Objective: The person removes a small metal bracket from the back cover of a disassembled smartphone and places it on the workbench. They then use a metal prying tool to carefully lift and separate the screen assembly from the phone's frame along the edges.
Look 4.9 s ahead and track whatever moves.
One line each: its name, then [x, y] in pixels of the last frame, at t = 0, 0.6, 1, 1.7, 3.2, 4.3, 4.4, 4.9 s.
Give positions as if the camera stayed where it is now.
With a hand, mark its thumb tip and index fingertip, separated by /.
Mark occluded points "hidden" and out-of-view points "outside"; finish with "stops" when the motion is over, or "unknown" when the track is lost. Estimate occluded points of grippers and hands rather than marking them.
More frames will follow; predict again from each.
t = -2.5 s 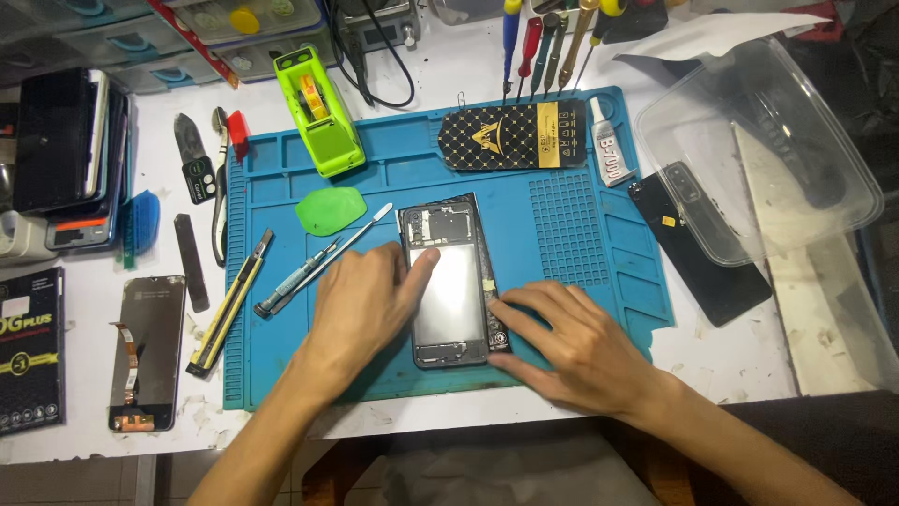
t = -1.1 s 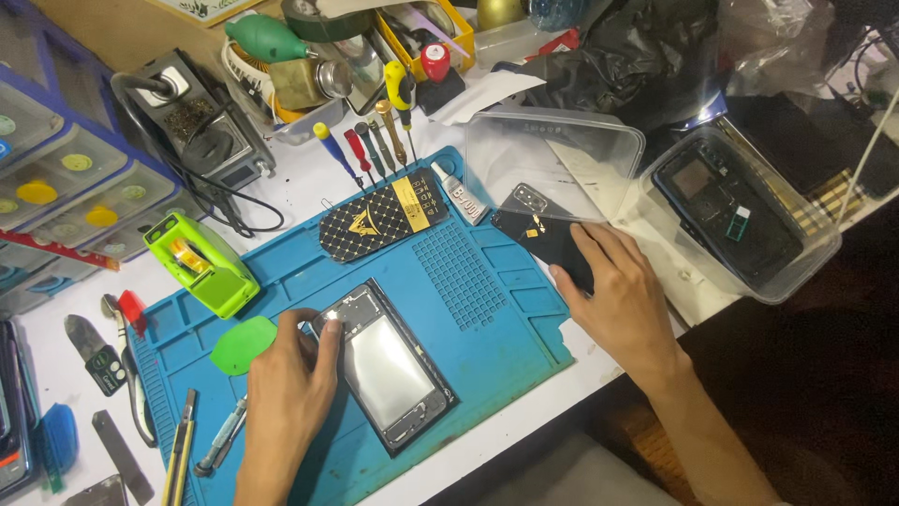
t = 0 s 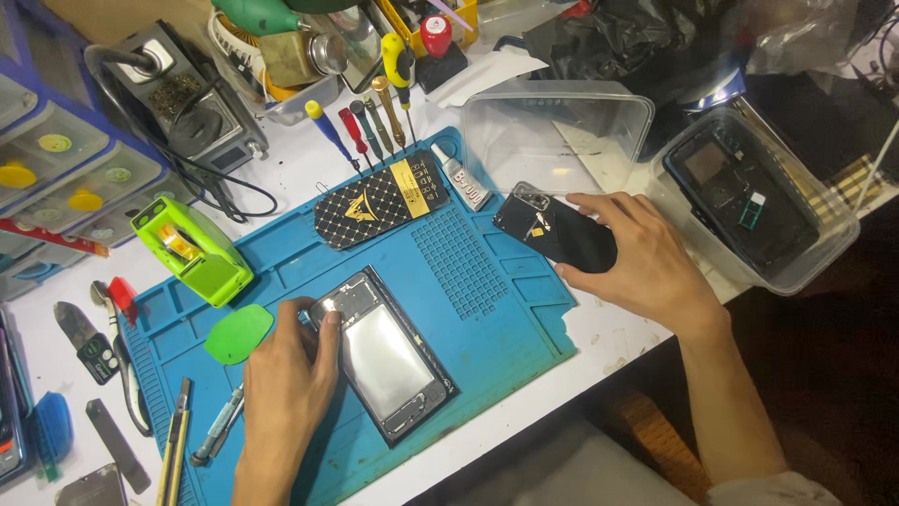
black phone back cover: [556, 232] [550, 246] [548, 248] [540, 258] [494, 290] [503, 298] [494, 307] [528, 293]
left hand: [333, 318]/[318, 312] [333, 319]/[318, 314] [334, 320]/[320, 313] [336, 322]/[318, 312] [315, 321]/[311, 311] [323, 320]/[313, 312] [325, 320]/[313, 312] [332, 320]/[304, 294]
right hand: [560, 269]/[569, 199] [555, 292]/[561, 217] [557, 291]/[565, 215] [551, 297]/[555, 228] [510, 312]/[515, 260] [533, 287]/[544, 288] [519, 308]/[524, 300] [567, 290]/[598, 250]

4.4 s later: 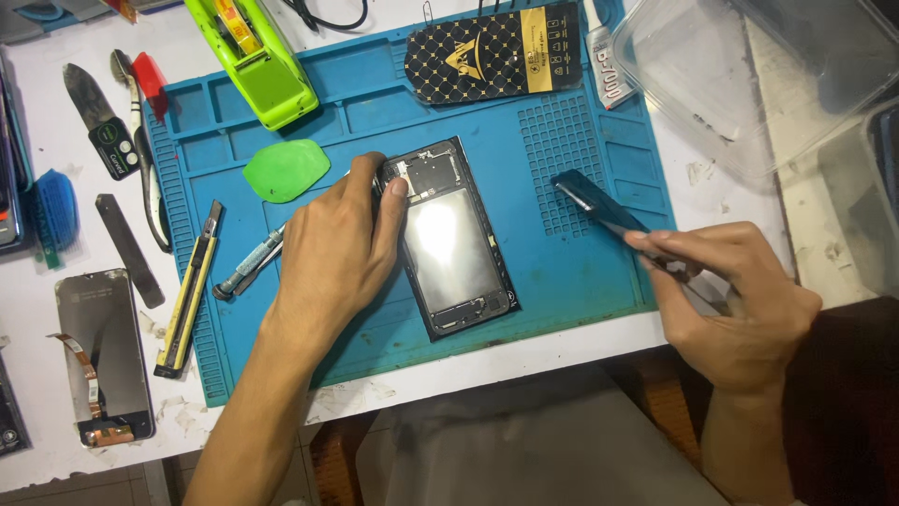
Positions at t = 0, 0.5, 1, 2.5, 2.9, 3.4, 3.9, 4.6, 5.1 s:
black phone back cover: [635, 232] [664, 228] [638, 251] [625, 246] [635, 243] stops
left hand: [400, 185]/[382, 173] [412, 188]/[386, 146] [560, 256]/[542, 225] [545, 195]/[543, 205] [543, 191]/[543, 202] [560, 190]/[557, 197] [553, 206]/[543, 215] [568, 211]/[555, 214] [559, 210]/[554, 199]
right hand: [638, 243]/[658, 235] [703, 238]/[770, 203] [681, 264]/[721, 228] [654, 248]/[667, 218] [665, 245]/[684, 217] [665, 247]/[686, 219] [669, 247]/[689, 219] [662, 252]/[678, 229] [676, 251]/[692, 230]

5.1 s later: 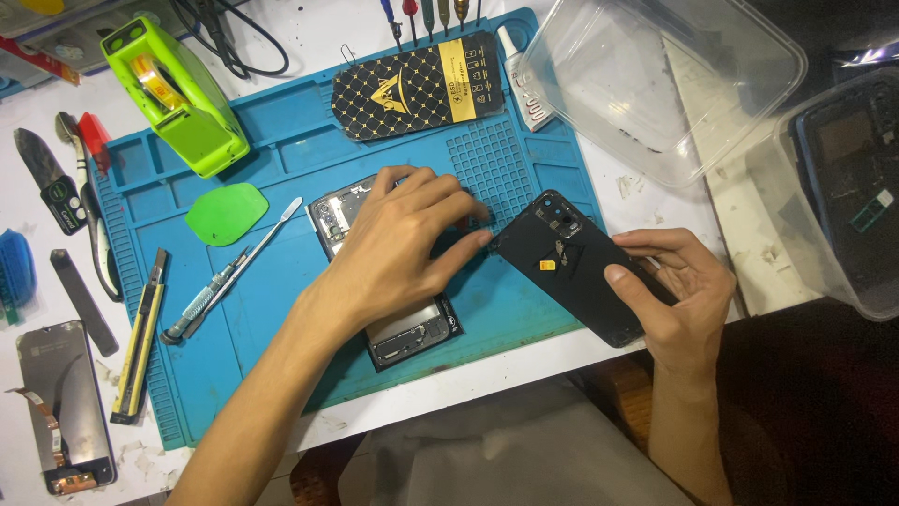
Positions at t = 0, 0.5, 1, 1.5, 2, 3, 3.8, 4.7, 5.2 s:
black phone back cover: [573, 267] [571, 280] [605, 260] [589, 270] [581, 261] [464, 296] [441, 314] [455, 315] [468, 332]
left hand: [486, 238]/[481, 226] [495, 227]/[490, 231] [379, 182]/[371, 186] [291, 194]/[272, 210] [317, 199]/[299, 209] [400, 257]/[395, 258] [382, 240]/[373, 286] [432, 274]/[438, 273] [435, 280]/[442, 290]
right hand: [613, 266]/[628, 244] [602, 278]/[614, 256] [646, 255]/[652, 227] [620, 252]/[622, 233] [545, 263]/[589, 198] [466, 299]/[489, 220] [451, 310]/[468, 270] [469, 295]/[475, 249] [472, 308]/[470, 262]

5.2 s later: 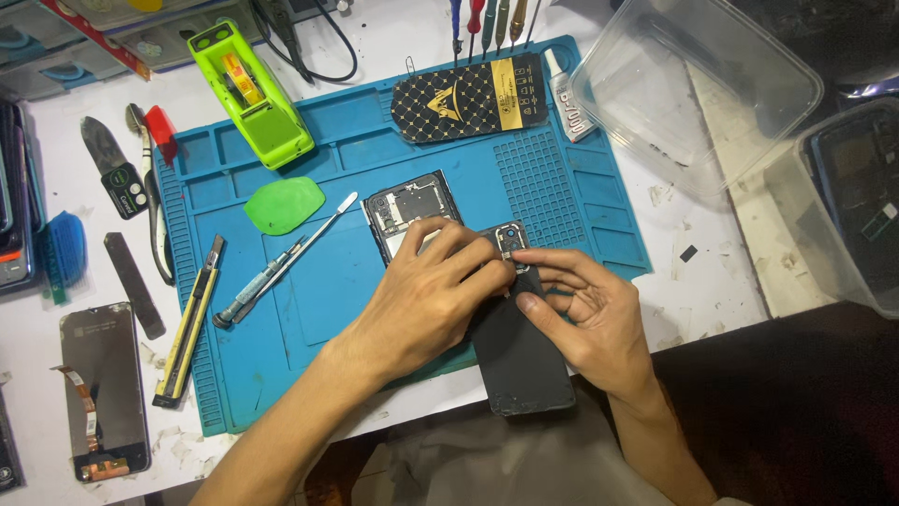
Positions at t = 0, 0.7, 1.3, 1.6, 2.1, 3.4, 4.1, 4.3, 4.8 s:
black phone back cover: [515, 320] [523, 322] [560, 333] [609, 308] [585, 300] [587, 286] [584, 299] stops
left hand: [491, 268]/[497, 277] [509, 280]/[501, 281] [539, 285]/[531, 282] [511, 228]/[508, 228] [517, 244]/[512, 236] [464, 197]/[473, 181] [340, 174]/[340, 169] [258, 168]/[280, 151] [157, 247]/[178, 257]
right hand: [519, 299]/[518, 256] [524, 299]/[518, 258] [563, 298]/[557, 255] [622, 289]/[624, 246] [600, 290]/[601, 243] [608, 276]/[614, 239] [565, 207]/[563, 171] [499, 181]/[492, 144] [489, 197]/[474, 170]

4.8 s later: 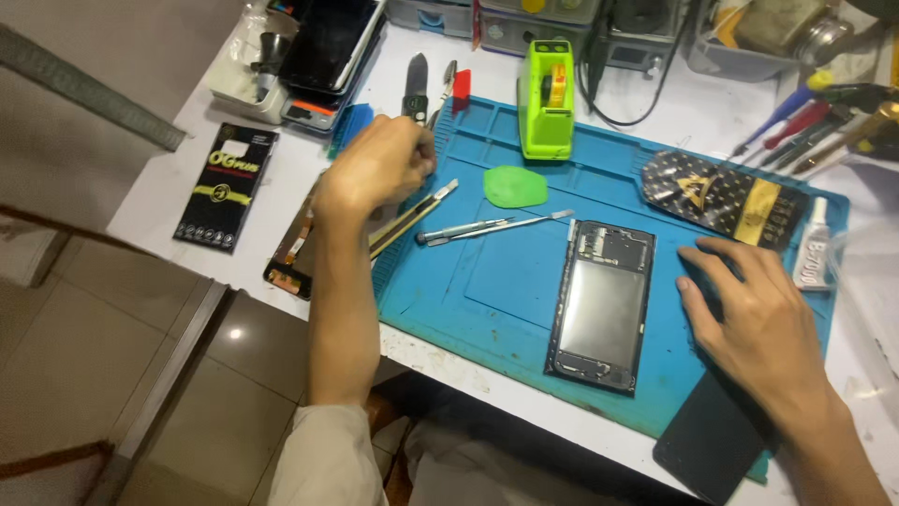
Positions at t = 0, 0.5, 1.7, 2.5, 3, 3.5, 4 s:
metal prying tool with light blue handle: [466, 231] [483, 223] hidden hidden hidden hidden hidden
opened smartphone body: [601, 305] [601, 305] [604, 313] [606, 313] [600, 331] [605, 318] [603, 326]
left hand: [424, 163]/[428, 178] [466, 235]/[460, 234] [613, 253]/[577, 246] [573, 244]/[579, 251] [624, 318]/[630, 291] [623, 251]/[612, 264] [618, 286]/[634, 276]
right hand: [685, 281]/[686, 252] [639, 296]/[641, 265] [619, 318]/[653, 237] [621, 318]/[653, 239] [626, 314]/[659, 259] stops

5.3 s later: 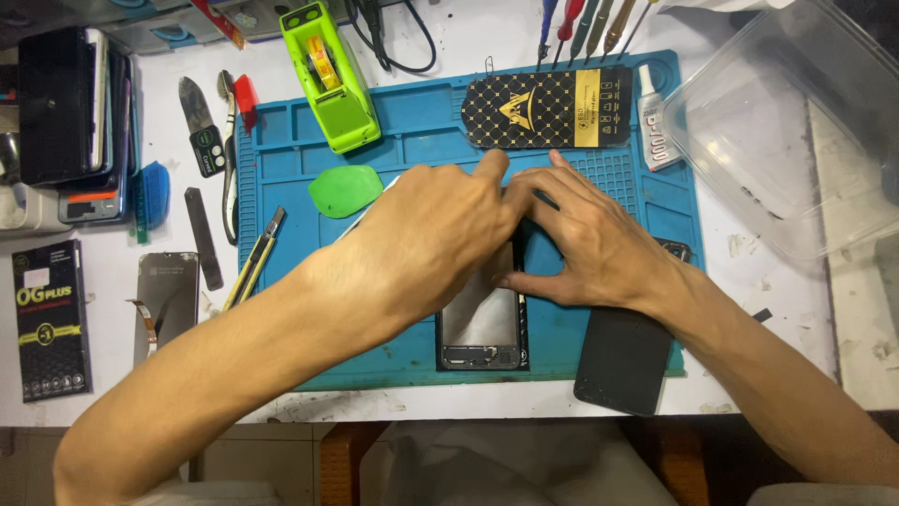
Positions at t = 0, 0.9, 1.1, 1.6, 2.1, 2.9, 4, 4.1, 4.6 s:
metal prying tool with light blue handle: hidden hidden hidden [345, 171] [371, 206] [374, 233] [377, 233] [377, 234] hidden
left hand: [456, 233]/[502, 192] [473, 222]/[439, 215] [450, 228]/[414, 218] [357, 168]/[332, 175] [396, 207]/[371, 209] [410, 229]/[393, 227] [409, 224]/[385, 231] [413, 225]/[388, 229] [430, 215]/[439, 237]
right hand: [499, 280]/[502, 204] [506, 237]/[512, 224] [509, 235]/[510, 220] [441, 144]/[431, 124] [508, 217]/[506, 184] [501, 239]/[496, 187] stops

